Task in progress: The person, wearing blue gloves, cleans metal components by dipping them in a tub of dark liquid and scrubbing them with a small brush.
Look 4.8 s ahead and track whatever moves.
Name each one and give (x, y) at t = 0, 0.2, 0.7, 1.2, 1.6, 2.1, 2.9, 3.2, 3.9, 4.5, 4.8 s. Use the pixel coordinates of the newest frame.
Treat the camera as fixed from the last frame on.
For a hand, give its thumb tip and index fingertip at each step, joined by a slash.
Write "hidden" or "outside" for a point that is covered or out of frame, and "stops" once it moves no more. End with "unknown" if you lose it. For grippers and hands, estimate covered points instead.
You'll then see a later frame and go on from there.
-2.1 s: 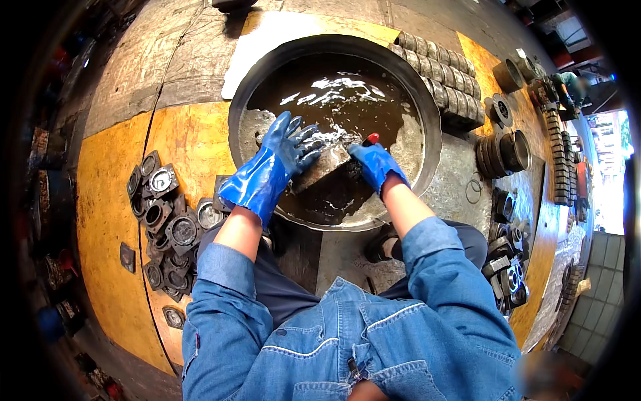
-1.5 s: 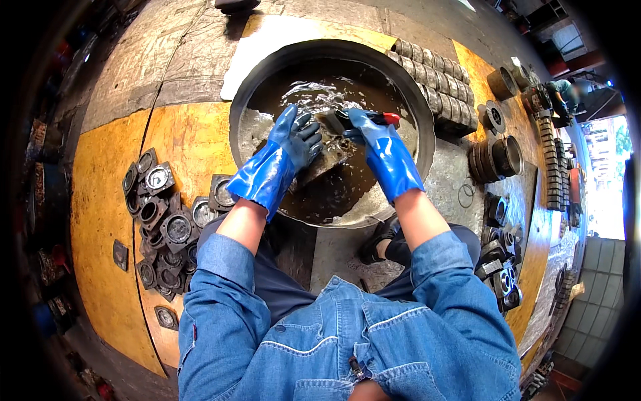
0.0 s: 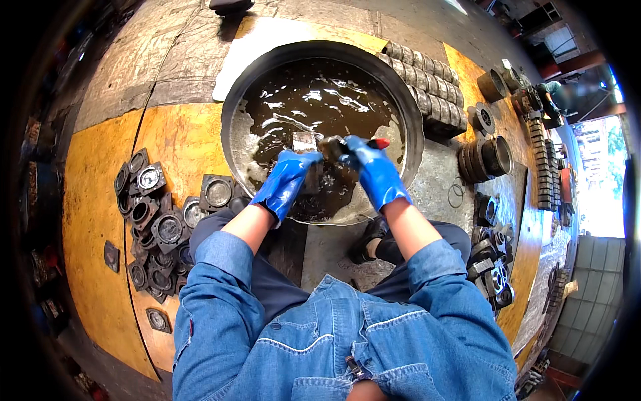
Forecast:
dark square metal housing with round bore: (307, 160) (313, 171) (314, 175) (315, 175) (314, 175) (300, 158) (285, 162) (291, 161) stops
small brush with red-tipped handle: (354, 146) (351, 129) (343, 145) (345, 129) (340, 147) (349, 134) (311, 131) (339, 149) (302, 191) (340, 137) (310, 140)
left hand: (319, 156)/(324, 159) (322, 175)/(321, 182) (327, 180)/(314, 182) (324, 188)/(300, 172) (322, 186)/(310, 180) (294, 156)/(306, 163) (282, 154)/(288, 156) (284, 150)/(290, 149) (273, 141)/(274, 142) (274, 149)/(277, 140) (270, 150)/(274, 139)
right hand: (352, 137)/(343, 143) (351, 122)/(345, 125) (338, 145)/(331, 149) (339, 126)/(331, 129) (331, 146)/(332, 154) (346, 129)/(337, 125) (301, 127)/(301, 136) (333, 142)/(334, 150) (295, 194)/(294, 192) (340, 128)/(330, 132) (305, 136)/(300, 148)

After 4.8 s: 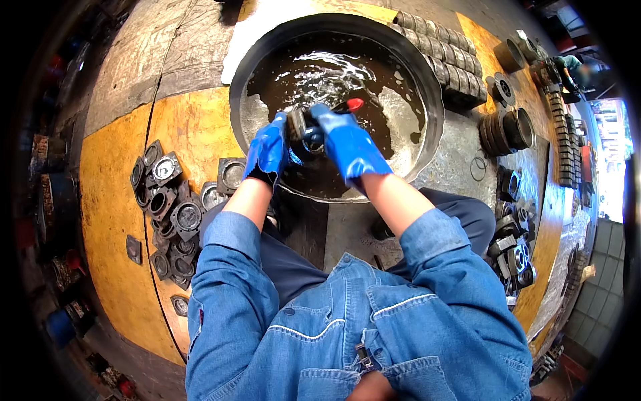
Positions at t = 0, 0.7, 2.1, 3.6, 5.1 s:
small brush with red-tipped handle: (322, 115) (342, 129) (334, 126) (329, 134) (337, 162)
left hand: (282, 129)/(285, 117) (286, 119)/(290, 125) (281, 117)/(287, 130) (283, 117)/(289, 131) (284, 114)/(284, 126)
right hand: (318, 112)/(313, 124) (333, 133)/(334, 136) (338, 122)/(327, 119) (326, 135)/(324, 140) (333, 155)/(335, 169)

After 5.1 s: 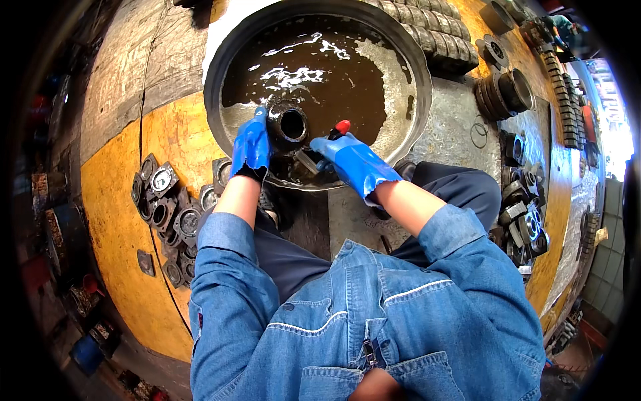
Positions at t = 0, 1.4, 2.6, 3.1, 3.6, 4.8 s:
dark square metal housing with round bore: (286, 126) (287, 126) (284, 130) (288, 129) (303, 130) (306, 122)
small brush with red-tipped handle: (322, 147) (308, 98) (296, 115) (337, 109) (356, 117) (316, 153)
left hand: (261, 108)/(266, 119) (265, 122)/(268, 112) (264, 128)/(261, 109) (272, 122)/(268, 107) (306, 98)/(310, 103) (292, 161)/(277, 129)
right hand: (316, 141)/(323, 154) (301, 92)/(303, 104) (289, 123)/(279, 118) (324, 107)/(328, 116) (347, 114)/(344, 116) (309, 152)/(302, 141)

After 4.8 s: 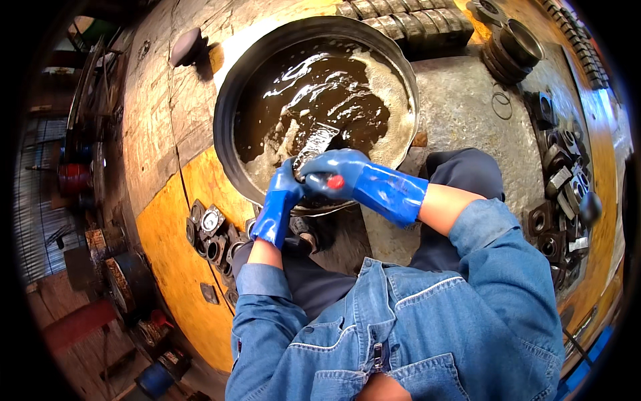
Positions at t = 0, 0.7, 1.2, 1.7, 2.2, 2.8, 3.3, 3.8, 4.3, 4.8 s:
dark square metal housing with round bore: (317, 146) (317, 157) (311, 158) (309, 156) (309, 159) (310, 159) (308, 162) (317, 153) (307, 161) (306, 163)
small brush with red-tipped handle: (319, 178) (332, 134) (326, 136) (363, 128) (340, 119) (334, 122) (324, 132) (351, 125) (331, 128) (322, 138)
left hand: (312, 186)/(292, 159) (326, 166)/(304, 156) (325, 173)/(304, 156) (315, 181)/(292, 169) (308, 189)/(287, 175) (312, 186)/(294, 168) stops
right hand: (311, 180)/(303, 171) (324, 133)/(322, 139) (320, 127)/(317, 130) (353, 132)/(353, 134) (330, 125)/(338, 127) (325, 125)/(330, 125) (320, 132)/(327, 131) (347, 134)/(354, 131) (328, 130)/(333, 129) (323, 137)/(324, 130)

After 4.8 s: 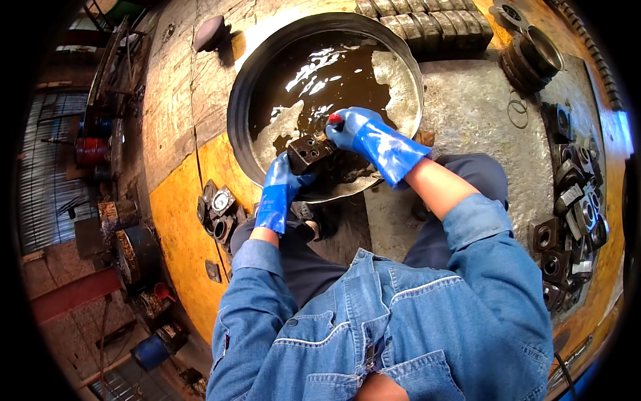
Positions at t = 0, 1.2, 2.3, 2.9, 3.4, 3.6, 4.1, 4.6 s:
small brush with red-tipped handle: (330, 128) (328, 121) (331, 110) (333, 119) (327, 99) (323, 110) (334, 127) (345, 100)
right hand: (330, 127)/(333, 121) (319, 124)/(328, 125) (322, 114)/(323, 118) (331, 121)/(337, 120) (325, 96)/(328, 108) (319, 109)/(327, 115) (332, 130)/(337, 133) (341, 102)/(345, 112)

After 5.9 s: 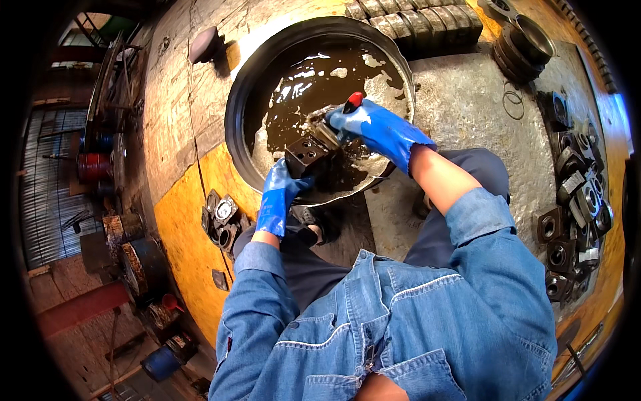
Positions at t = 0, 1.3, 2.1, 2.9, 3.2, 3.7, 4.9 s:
dark square metal housing with round bore: (311, 152) (314, 153) (316, 149) (311, 146) (316, 148) (330, 157) (347, 167)
small brush with red-tipped handle: (338, 119) (333, 124) (365, 115) (389, 86) (389, 86) (389, 86) hidden
left hand: (311, 178)/(299, 159) (317, 174)/(303, 158) (314, 174)/(303, 155) (310, 144)/(311, 155) (314, 154)/(319, 164) (312, 141)/(315, 132) (328, 136)/(335, 118)
right hand: (342, 116)/(348, 125) (326, 132)/(320, 129) (359, 116)/(365, 114) (335, 169)/(343, 158) (331, 181)/(326, 179) (315, 145)/(317, 151) (306, 176)/(326, 161)

